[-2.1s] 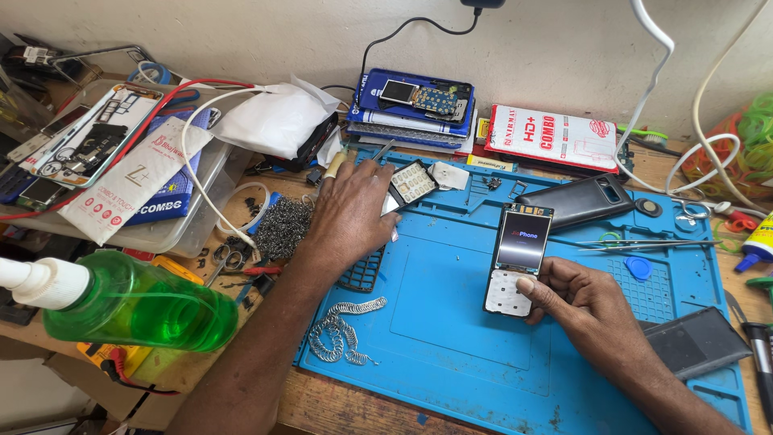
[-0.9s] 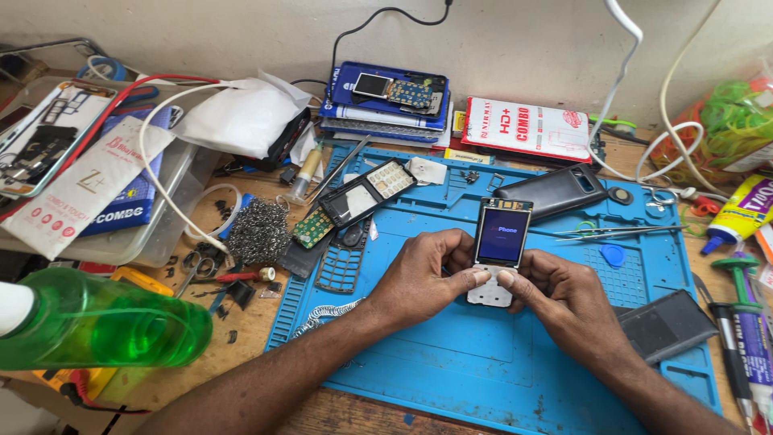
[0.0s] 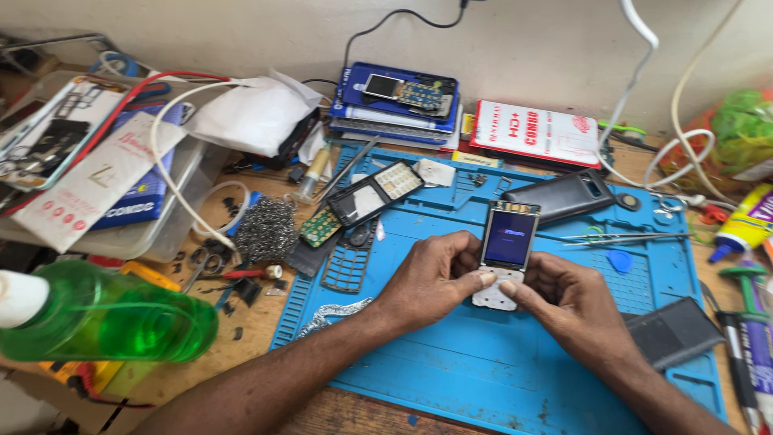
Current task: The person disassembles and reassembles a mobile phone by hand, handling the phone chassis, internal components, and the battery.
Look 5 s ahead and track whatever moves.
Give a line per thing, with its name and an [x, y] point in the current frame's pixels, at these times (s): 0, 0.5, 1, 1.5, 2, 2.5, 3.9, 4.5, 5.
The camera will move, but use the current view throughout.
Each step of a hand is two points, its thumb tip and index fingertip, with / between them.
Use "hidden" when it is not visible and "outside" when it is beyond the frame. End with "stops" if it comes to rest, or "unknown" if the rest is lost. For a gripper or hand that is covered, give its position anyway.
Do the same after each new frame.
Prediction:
right hand: [509, 287]/[502, 262] [509, 286]/[503, 273] stops

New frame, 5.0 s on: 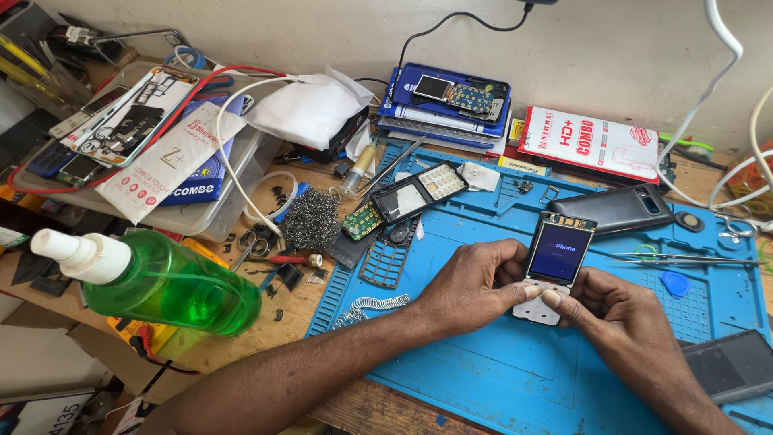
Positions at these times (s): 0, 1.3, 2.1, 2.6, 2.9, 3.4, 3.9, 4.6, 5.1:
phone circuit board with screen: [553, 269] [551, 269] [551, 269] [554, 269] [554, 269] [563, 255] [548, 269] [507, 247] [504, 245]
black phone chassis frame: hidden hidden hidden hidden hidden hidden [550, 270] [507, 245] [504, 245]
white phone battery: hidden hidden hidden hidden hidden hidden [559, 286] [608, 277] [604, 310]
left hand: [538, 291]/[530, 282] [537, 292]/[529, 282] [535, 291]/[530, 281] [541, 290]/[534, 282] [541, 290]/[535, 282] [550, 279]/[542, 222] [536, 249]/[576, 265] [481, 216]/[537, 222] [478, 217]/[531, 221]
right hand: [549, 297]/[547, 286] [548, 298]/[547, 288] [549, 299]/[549, 289] [552, 299]/[543, 284] [555, 300]/[547, 288] [555, 293]/[559, 263] [567, 296]/[580, 260] [626, 263]/[612, 240] [584, 278]/[592, 273]

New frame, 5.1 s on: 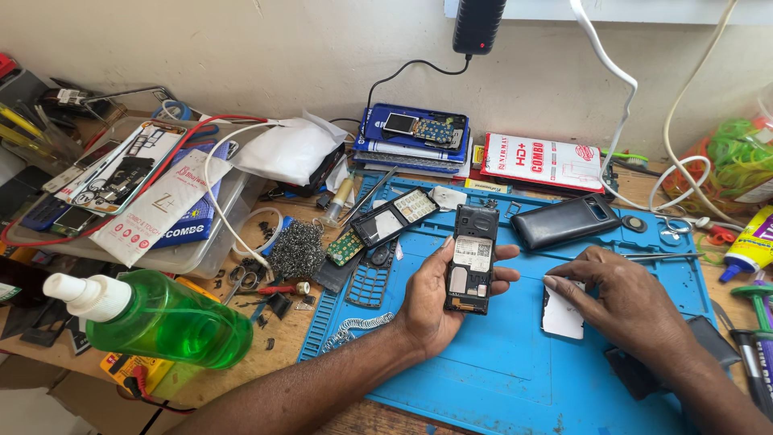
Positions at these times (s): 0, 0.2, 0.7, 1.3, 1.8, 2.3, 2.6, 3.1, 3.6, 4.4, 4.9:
phone circuit board with screen: [471, 259] [472, 259] [472, 259] [474, 256] [478, 260] [481, 265] [485, 274] [477, 275] [475, 276] [513, 319] [500, 308]
black phone chassis frame: [471, 259] [473, 259] [473, 259] [478, 254] [480, 260] [499, 261] [524, 248] [545, 238] [547, 241] [511, 249] [511, 249]
left hand: [445, 236]/[492, 235] [445, 236]/[493, 236] [446, 235]/[495, 237] [450, 235]/[496, 236] [454, 238]/[497, 242] [480, 251]/[508, 234] [462, 242]/[488, 221] [434, 230]/[492, 226] [436, 232]/[493, 228] [478, 252]/[539, 264] [472, 248]/[533, 265]
right hand: [547, 283]/[554, 278] [545, 287]/[553, 280] [550, 283]/[559, 275] [544, 297]/[553, 271] [574, 295]/[571, 280] [505, 325]/[523, 292] [531, 309]/[525, 258] [571, 287]/[551, 230] [577, 296]/[553, 234] [537, 297]/[530, 263] [548, 303]/[542, 282]

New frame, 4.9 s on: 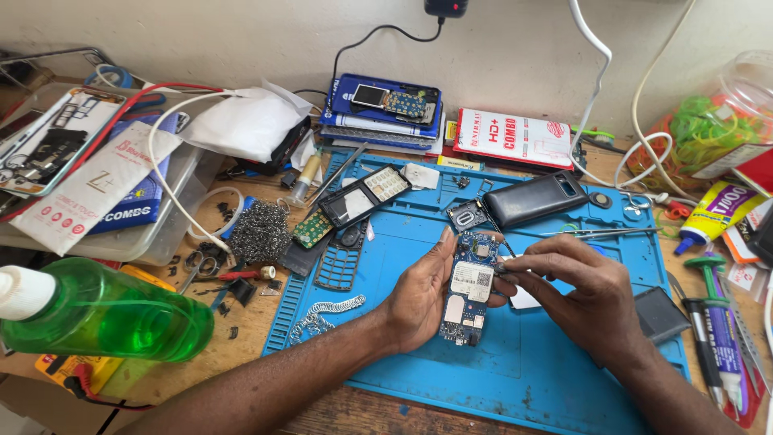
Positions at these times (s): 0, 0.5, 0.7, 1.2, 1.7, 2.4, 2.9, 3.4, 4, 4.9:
phone circuit board with screen: [470, 288] [466, 288] [466, 288] [483, 305] [482, 305] [475, 293] [430, 243] [441, 250] [442, 250] [465, 249]
black phone chassis frame: [476, 224] [476, 224] [476, 224] [476, 224] [476, 224] [476, 224] [483, 234] [454, 235] [436, 253] [461, 248]
left hand: [443, 227]/[502, 243] [440, 227]/[500, 250] [440, 227]/[499, 250] [461, 240]/[517, 272] [459, 241]/[515, 263] [445, 232]/[502, 253] [388, 203]/[434, 195] [394, 209]/[443, 200] [396, 209]/[442, 195] [437, 213]/[465, 206]
right hand: [517, 281]/[512, 261] [515, 287]/[509, 264] [517, 289]/[507, 261] [516, 277]/[506, 253] [505, 288]/[502, 255] [516, 271]/[516, 240] [495, 283]/[510, 225] [497, 278]/[486, 250] [453, 325]/[452, 284] [494, 287]/[488, 253]

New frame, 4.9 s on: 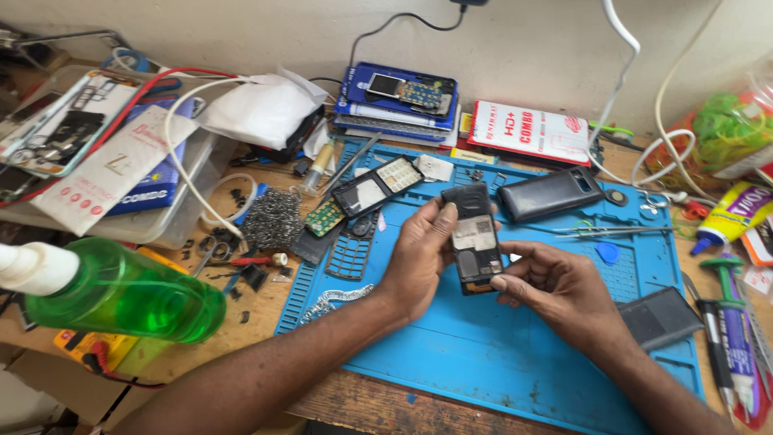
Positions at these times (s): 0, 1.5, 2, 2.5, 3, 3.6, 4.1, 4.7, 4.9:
phone circuit board with screen: [475, 239] [479, 231] [516, 243] [512, 245] [511, 241] [502, 229] stops
black phone chassis frame: [473, 238] [480, 230] [516, 243] [512, 245] [511, 241] hidden hidden hidden hidden
white phone battery: [519, 261] [589, 203] [522, 253] [518, 256] [509, 252] hidden hidden hidden hidden
left hand: [449, 202]/[477, 195] [486, 276]/[456, 185] [496, 290]/[497, 196] [496, 292]/[493, 199] [498, 288]/[488, 196] [502, 254]/[469, 178] [492, 253]/[480, 207] [498, 262]/[482, 205] [504, 262]/[489, 204]
right hand: [503, 279]/[497, 243] [604, 207]/[601, 169] [534, 263]/[536, 224] [536, 263]/[534, 227] [519, 266]/[511, 234] [519, 255]/[512, 230] [520, 264]/[505, 247] [515, 266]/[505, 258] [512, 263]/[505, 261]

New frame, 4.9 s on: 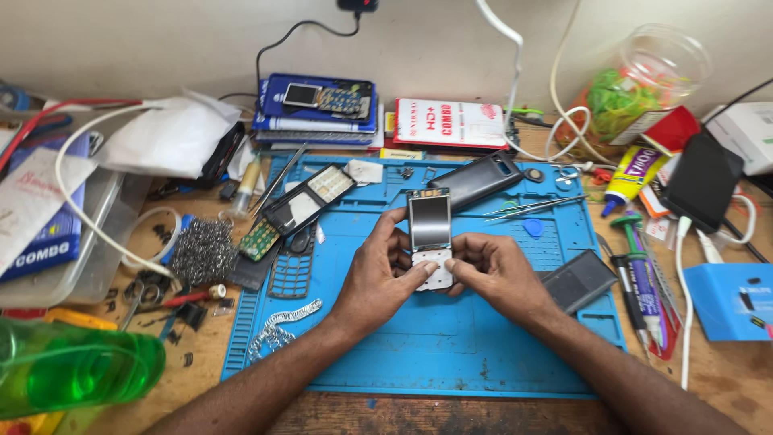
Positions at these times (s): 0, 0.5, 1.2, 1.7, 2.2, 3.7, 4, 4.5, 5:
phone circuit board with screen: [431, 238] [438, 238] [438, 250] [437, 252] [437, 256] [436, 260] [437, 265] [442, 272] [428, 278]
black phone front cover with keypad: [308, 199] [308, 199] [308, 199] [308, 199] [308, 199] [308, 199] [308, 199] [315, 201] [375, 219]
left hand: [434, 265]/[415, 210] [439, 261]/[424, 209] [424, 276]/[425, 220] [418, 279]/[426, 219] [415, 282]/[423, 224] [425, 282]/[424, 234] [401, 264]/[393, 224] [305, 235]/[296, 191] [344, 197]/[350, 197]
right hand: [446, 263]/[440, 261] [455, 262]/[444, 261] [455, 275]/[447, 269] [455, 278]/[446, 271] [458, 281]/[448, 276] [450, 281]/[446, 252] [448, 284]/[446, 256] [448, 289]/[465, 256] [419, 246]/[418, 208]

